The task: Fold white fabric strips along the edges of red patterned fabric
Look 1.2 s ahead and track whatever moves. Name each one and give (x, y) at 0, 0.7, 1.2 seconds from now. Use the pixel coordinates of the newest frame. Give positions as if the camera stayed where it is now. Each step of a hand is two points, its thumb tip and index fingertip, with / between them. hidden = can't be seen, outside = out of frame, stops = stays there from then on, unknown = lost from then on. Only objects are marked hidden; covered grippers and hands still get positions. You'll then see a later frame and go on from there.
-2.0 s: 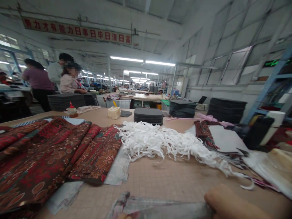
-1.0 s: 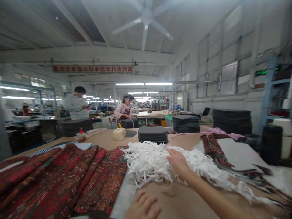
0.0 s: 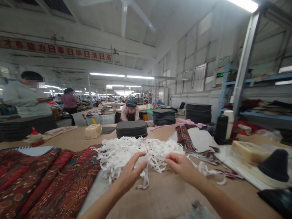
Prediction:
white fabric strip: hidden (140, 192) (143, 209)
left hand: (143, 164)/(145, 156) (132, 202)/(133, 211) outside/(118, 217)
right hand: (165, 160)/(166, 165) (169, 166)/(164, 164) (150, 197)/(150, 203)

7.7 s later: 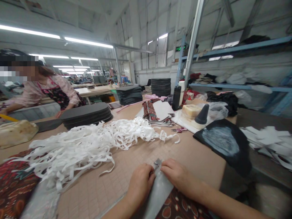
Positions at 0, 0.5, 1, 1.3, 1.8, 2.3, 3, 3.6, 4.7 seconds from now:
red patterned fabric piece with gray backing: (163, 198) (164, 198) (148, 216) outside outside outside outside outside outside
left hand: (151, 174)/(153, 176) (148, 188)/(152, 182) unknown
right hand: (165, 171)/(162, 174) (164, 172)/(158, 172) (163, 171)/(159, 174) (134, 202)/(134, 202) (132, 198)/(132, 200) (148, 191)/(145, 194) outside outside outside

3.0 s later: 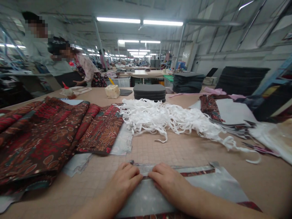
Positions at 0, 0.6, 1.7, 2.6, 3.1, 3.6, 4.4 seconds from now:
red patterned fabric piece with gray backing: (178, 201) (179, 199) (167, 198) (165, 197) (178, 197) (202, 196) (215, 200)
left hand: (139, 178)/(143, 179) (128, 187)/(133, 185) (118, 187)/(120, 188) (122, 189)/(128, 181) (116, 192)/(129, 182) (173, 174)/(181, 179) (206, 172)/(215, 169)
right hand: (156, 182)/(153, 182) (148, 189)/(146, 189) (138, 183)/(135, 183) (126, 172)/(123, 173) (143, 193)/(141, 189) (221, 173)/(214, 173) (220, 166)/(219, 170)

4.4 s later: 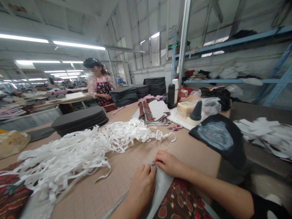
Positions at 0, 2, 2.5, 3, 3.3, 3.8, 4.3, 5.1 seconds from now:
red patterned fabric piece with gray backing: (165, 196) outside outside stops
right hand: (157, 162)/(157, 166) (157, 199)/(159, 199) (94, 159)/(95, 160) (92, 154)/(91, 157) (89, 139)/(95, 141) (91, 143)/(89, 143) unknown

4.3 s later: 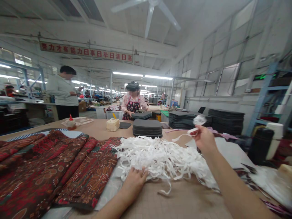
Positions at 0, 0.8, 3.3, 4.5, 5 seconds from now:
white fabric strip: hidden (160, 170) outside outside outside
left hand: (142, 178)/(148, 172) (148, 165)/(146, 171) outside outside outside

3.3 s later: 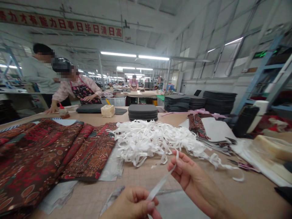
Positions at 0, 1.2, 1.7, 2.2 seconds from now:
white fabric strip: (162, 182) (156, 203) (157, 201) (159, 201)
left hand: (158, 204)/(156, 205) (105, 218)/outside outside/(116, 214) (115, 216)/(130, 214)

